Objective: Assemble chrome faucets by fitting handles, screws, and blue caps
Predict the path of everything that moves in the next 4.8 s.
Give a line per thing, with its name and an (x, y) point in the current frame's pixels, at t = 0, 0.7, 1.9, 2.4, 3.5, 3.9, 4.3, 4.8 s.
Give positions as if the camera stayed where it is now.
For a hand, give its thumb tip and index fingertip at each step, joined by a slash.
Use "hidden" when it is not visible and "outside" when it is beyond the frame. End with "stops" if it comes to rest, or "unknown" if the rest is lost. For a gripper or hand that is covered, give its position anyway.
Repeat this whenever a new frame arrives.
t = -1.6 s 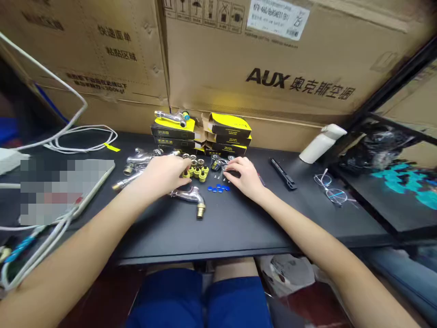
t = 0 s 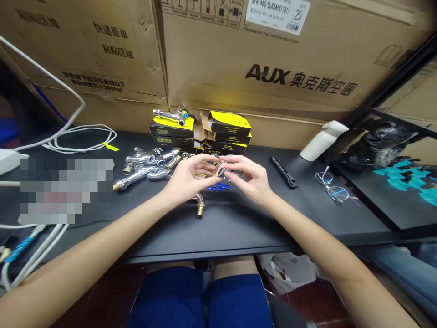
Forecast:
chrome lever handle: (221, 169) (193, 136) (226, 192) (222, 184) (220, 180) (225, 181) (224, 181) (225, 184)
yellow and brass valve cartridge: (214, 169) (183, 146) (215, 194) hidden hidden hidden hidden hidden
small screwdriver with red and blue handle: hidden hidden hidden hidden hidden (257, 172) (278, 134) (247, 161)
small silver screw: hidden (239, 171) (226, 171) (221, 180) (219, 178) (221, 181) (220, 181) (222, 184)
left hand: (224, 182)/(220, 164) (194, 142)/(188, 144) (223, 203)/(222, 194) (226, 195)/(220, 185) (225, 191)/(218, 180) (226, 193)/(219, 181) (226, 195)/(219, 181) (226, 197)/(222, 185)
right hand: (227, 176)/(222, 169) (241, 154)/(239, 157) (229, 174)/(225, 174) (225, 180)/(224, 180) (223, 179)/(220, 178) (257, 177)/(262, 180) (277, 137)/(278, 136) (255, 148)/(252, 156)

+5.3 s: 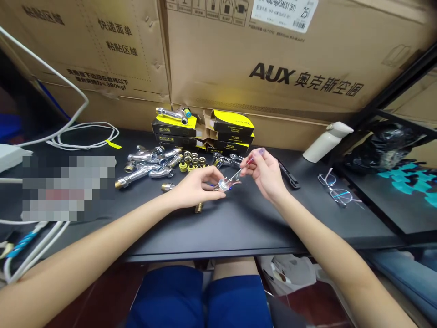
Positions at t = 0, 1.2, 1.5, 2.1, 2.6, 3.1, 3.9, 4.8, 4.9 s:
chrome lever handle: (227, 184) (230, 186) (229, 186) (227, 183) (210, 165) (205, 170) (201, 178) (193, 165) (198, 164)
yellow and brass valve cartridge: hidden hidden hidden hidden (201, 163) (193, 161) (192, 168) hidden hidden
small screwdriver with red and blue handle: (247, 164) (254, 165) (252, 165) (253, 164) (242, 162) (231, 174) (229, 181) (265, 145) (269, 142)
left hand: (228, 198)/(223, 185) (228, 197)/(229, 184) (227, 198)/(229, 186) (228, 194)/(226, 180) (209, 152)/(207, 163) (212, 157)/(202, 162) (209, 168)/(201, 168) (196, 150)/(192, 158) (198, 150)/(194, 157)
right hand: (253, 151)/(251, 159) (262, 150)/(264, 157) (266, 148)/(270, 159) (267, 145)/(272, 158) (243, 161)/(247, 162) (232, 179)/(227, 177) (228, 181)/(227, 191) (267, 146)/(260, 149) (270, 146)/(264, 144)

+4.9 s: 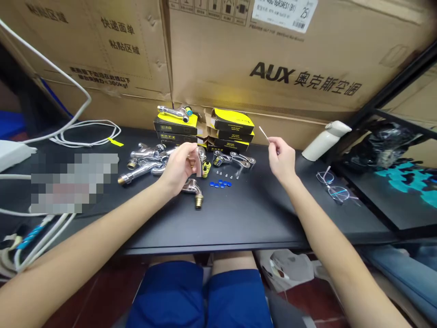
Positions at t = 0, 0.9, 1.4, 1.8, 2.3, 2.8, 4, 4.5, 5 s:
chrome faucet body: (191, 188) (191, 188) (191, 188) (191, 188) (191, 188) (191, 188) (191, 188) (192, 188) (217, 185)
chrome lever handle: (199, 160) (210, 161) (219, 170) (222, 172) (226, 180) (225, 176) (222, 179) (229, 172) (234, 166)
yellow and brass valve cartridge: hidden hidden (209, 174) (212, 174) (216, 181) (221, 188) (218, 192) (228, 183) (229, 174)
blue cap: (229, 184) (228, 183) (230, 166) (225, 172) (228, 179) hidden (224, 175) hidden hidden
left hand: (199, 147)/(195, 154) (214, 156)/(208, 156) (224, 185)/(217, 169) (224, 184)/(217, 170) (225, 187)/(234, 180) (226, 184)/(223, 178) (228, 191)/(220, 169) (190, 195)/(189, 184) (216, 192)/(225, 177)
right hand: (270, 143)/(264, 142) (230, 186)/(230, 184) (235, 173)/(237, 171) (229, 176)/(227, 173) (227, 175)/(231, 176) (228, 186)/(233, 189) (222, 184)/(225, 179) (230, 169)/(228, 171) (236, 162)/(233, 162)

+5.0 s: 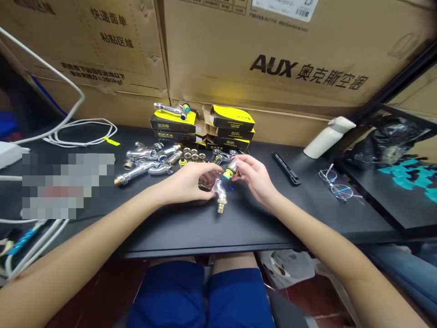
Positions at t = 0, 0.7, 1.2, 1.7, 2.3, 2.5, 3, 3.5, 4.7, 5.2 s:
chrome faucet body: (216, 187) (218, 189) (222, 193) (224, 190) (213, 161) (207, 160) (213, 170) (212, 171) (204, 164) (204, 164)
chrome lever handle: (234, 165) (231, 166) (229, 169) (231, 169) (234, 161) (232, 170) (232, 184) (234, 178) (226, 173) (227, 172)
yellow and brass valve cartridge: (228, 174) (226, 176) (226, 180) (226, 176) (227, 162) (221, 164) (223, 177) hidden hidden hidden
left hand: (215, 192)/(225, 177) (219, 195)/(228, 166) (224, 202)/(231, 165) (226, 198)/(233, 169) (222, 164)/(228, 159) (215, 157)/(223, 157) (226, 171)/(229, 173) (229, 173)/(224, 170) (222, 166)/(214, 168) (223, 168)/(217, 163)
right hand: (236, 162)/(232, 161) (232, 164)/(229, 164) (231, 169)/(227, 165) (233, 170)/(227, 164) (233, 167)/(230, 163) (234, 168)/(232, 172) (223, 191)/(221, 193) (220, 185)/(221, 193) (226, 185)/(226, 172) (233, 174)/(229, 162)

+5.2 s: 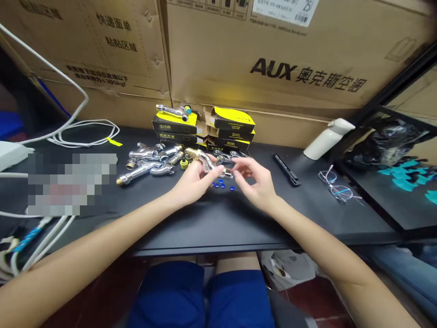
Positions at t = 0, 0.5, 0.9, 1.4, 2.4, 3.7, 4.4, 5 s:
chrome faucet body: (206, 165) (208, 169) (206, 169) (206, 176) (206, 174) (211, 168) (209, 166) (209, 165)
chrome lever handle: (227, 172) (228, 175) (224, 178) (221, 184) (220, 179) (232, 175) stops
left hand: (224, 169)/(218, 163) (223, 163)/(219, 179) (221, 162)/(213, 187) (220, 158)/(214, 187) (219, 157)/(212, 184) (225, 167)/(220, 177) (233, 179)/(223, 173) (232, 181)/(222, 172)
right hand: (233, 174)/(229, 162) (226, 186)/(225, 175) (224, 190)/(237, 195) (230, 189)/(220, 187) (221, 201)/(225, 196) (229, 178)/(226, 169) (223, 186)/(226, 161) (222, 190)/(227, 162)

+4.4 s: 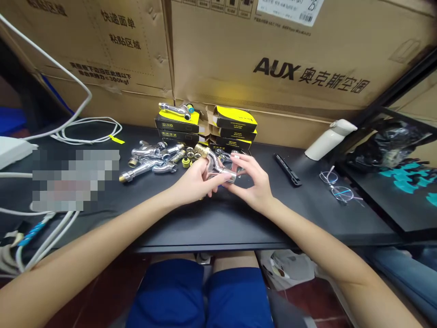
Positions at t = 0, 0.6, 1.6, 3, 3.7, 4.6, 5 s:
chrome faucet body: (211, 165) (212, 164) (276, 119) (267, 147) stops
chrome lever handle: (230, 173) (232, 174) (291, 123) (274, 144) hidden (273, 145) (273, 145)
chrome faucet body: (163, 168) (163, 168) (163, 168) (163, 168) (163, 168) (170, 165) (194, 151)
left hand: (235, 179)/(225, 172) (234, 180)/(224, 172) (217, 160)/(229, 155) (219, 158)/(229, 172) (208, 170)/(206, 162) (185, 172)/(171, 162) (198, 157)/(192, 155)
right hand: (225, 185)/(228, 161) (223, 189)/(229, 161) (263, 147)/(260, 144) (267, 149)/(268, 154) (260, 149)/(258, 149) (253, 154)/(250, 155) (249, 155)/(248, 151)

